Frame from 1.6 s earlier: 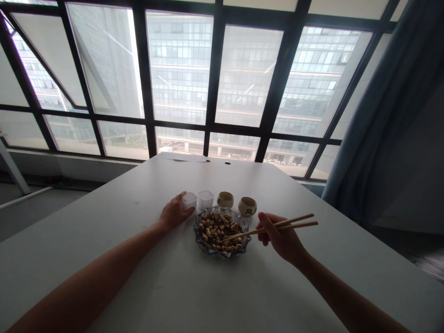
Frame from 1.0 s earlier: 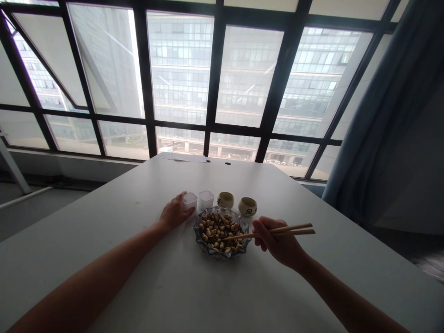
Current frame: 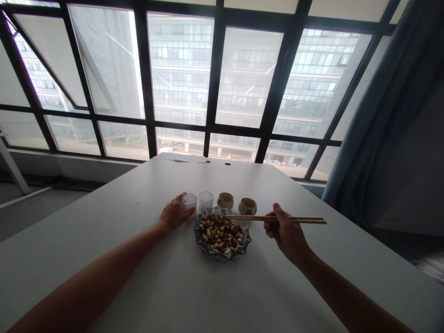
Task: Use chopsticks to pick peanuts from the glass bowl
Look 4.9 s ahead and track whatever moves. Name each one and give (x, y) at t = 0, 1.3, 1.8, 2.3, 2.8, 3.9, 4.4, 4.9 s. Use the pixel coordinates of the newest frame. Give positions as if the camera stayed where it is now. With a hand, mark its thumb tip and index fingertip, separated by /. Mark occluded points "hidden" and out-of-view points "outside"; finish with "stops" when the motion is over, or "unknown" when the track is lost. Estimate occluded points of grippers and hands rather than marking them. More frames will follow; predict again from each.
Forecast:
pair of wooden chopsticks: (275, 219) (261, 267) (286, 230) (281, 221) (231, 204) (261, 228) (265, 223) (264, 222)
right hand: (273, 202)/(268, 217) (243, 277)/(246, 270) (275, 213)/(269, 227) (276, 205)/(266, 218) (220, 195)/(221, 207) (255, 213)/(252, 231) (254, 211)/(252, 225) (249, 213)/(252, 226)

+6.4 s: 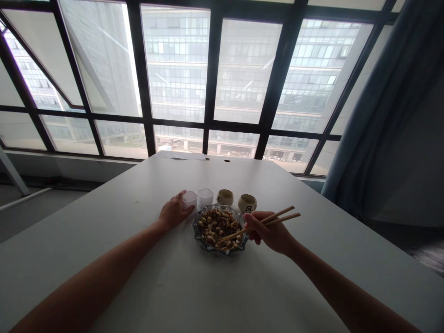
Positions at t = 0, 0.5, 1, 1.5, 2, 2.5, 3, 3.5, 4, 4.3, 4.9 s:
pair of wooden chopsticks: (258, 226) (265, 225) (267, 219) (275, 204) (279, 204) (276, 226) (278, 224) (278, 224) (286, 212) (285, 202) (236, 200)
left hand: (192, 206)/(186, 191) (192, 206)/(186, 191) (192, 206)/(186, 191) (192, 206)/(186, 191) (192, 206)/(185, 191) (191, 206)/(186, 191) (185, 205)/(187, 185) (187, 202)/(180, 186) (209, 199)/(204, 181) (210, 200)/(209, 178) (209, 200)/(210, 175)
right hand: (244, 215)/(248, 231) (248, 220)/(256, 235) (252, 210)/(256, 226) (273, 189)/(271, 201) (274, 190)/(269, 204) (257, 215)/(262, 225) (259, 213)/(262, 223) (258, 212)/(262, 224) (272, 199)/(268, 212) (286, 186)/(276, 200) (225, 196)/(228, 202)

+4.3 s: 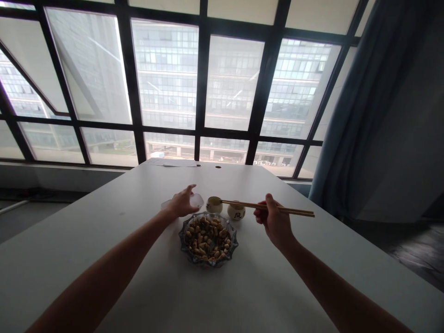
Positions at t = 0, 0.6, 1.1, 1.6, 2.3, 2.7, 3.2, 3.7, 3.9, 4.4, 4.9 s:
pair of wooden chopsticks: (268, 208) (221, 207) (227, 209) (246, 204) (242, 214) (243, 221) (244, 219) (243, 221) (242, 223) (250, 210) (254, 206)
left hand: (198, 208)/(197, 186) (197, 208)/(198, 183) (203, 209)/(201, 185) (199, 209)/(198, 192) (197, 226)/(199, 215) (194, 229)/(198, 214) stops
right hand: (267, 192)/(260, 206) (210, 204)/(214, 210) (215, 205)/(220, 212) (234, 191)/(235, 211) (230, 205)/(232, 218) (230, 209)/(235, 229) (231, 210)/(232, 225) (231, 210)/(233, 225) (228, 214)/(231, 228) (248, 192)/(244, 209) (256, 190)/(252, 203)

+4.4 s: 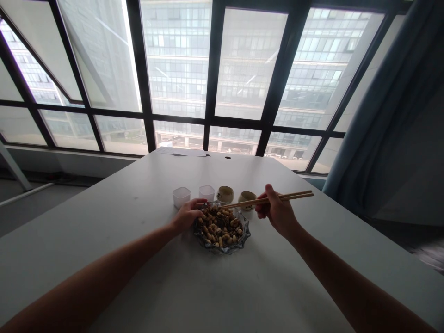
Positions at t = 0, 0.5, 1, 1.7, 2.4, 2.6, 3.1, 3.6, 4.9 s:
pair of wooden chopsticks: (266, 201) (270, 197) (278, 199) (281, 209) (288, 191) (288, 190) (281, 194) (235, 206) (272, 205)
small translucent plastic cup: (181, 197) (181, 197) (181, 197) (181, 197) (189, 196) (185, 197) (183, 206) hidden (184, 197)
left hand: (203, 215)/(208, 202) (203, 215)/(209, 202) (203, 215)/(209, 201) (198, 205)/(202, 196) (190, 202)/(192, 185) (188, 200)/(186, 182) (210, 198)/(209, 181) (207, 196)/(215, 176) (190, 200)/(185, 187)
right hand: (265, 182)/(260, 200) (273, 181)/(268, 193) (275, 184)/(264, 200) (263, 197)/(261, 211) (292, 172)/(279, 188) (291, 172)/(280, 188) (280, 178)/(268, 192) (222, 200)/(229, 206) (258, 194)/(257, 209)

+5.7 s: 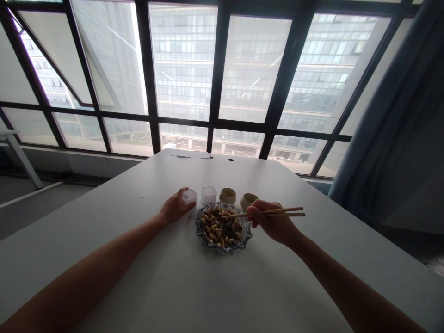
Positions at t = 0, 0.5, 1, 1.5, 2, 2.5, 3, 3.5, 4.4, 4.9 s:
pair of wooden chopsticks: (264, 214) (257, 220) (260, 217) (247, 225) (255, 224) (245, 229) (251, 227) (248, 227) (248, 223) (264, 204)
right hand: (248, 208)/(252, 221) (241, 214)/(248, 228) (247, 208)/(250, 222) (238, 217)/(242, 230) (246, 215)/(249, 232) (235, 225)/(242, 237) (240, 220)/(246, 236) (238, 219)/(246, 236) (237, 217)/(246, 228) (262, 190)/(265, 202)

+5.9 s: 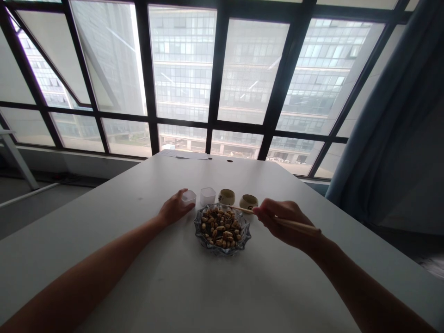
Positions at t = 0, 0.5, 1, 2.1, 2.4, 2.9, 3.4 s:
pair of wooden chopsticks: (271, 218) (269, 224) (273, 221) (283, 211) (261, 216) (231, 198) (259, 217)
right hand: (254, 213)/(264, 223) (252, 218)/(261, 228) (254, 215)/(266, 225) (262, 201)/(270, 214) (246, 203)/(249, 216) (220, 193)/(223, 203) (249, 200)/(255, 220)

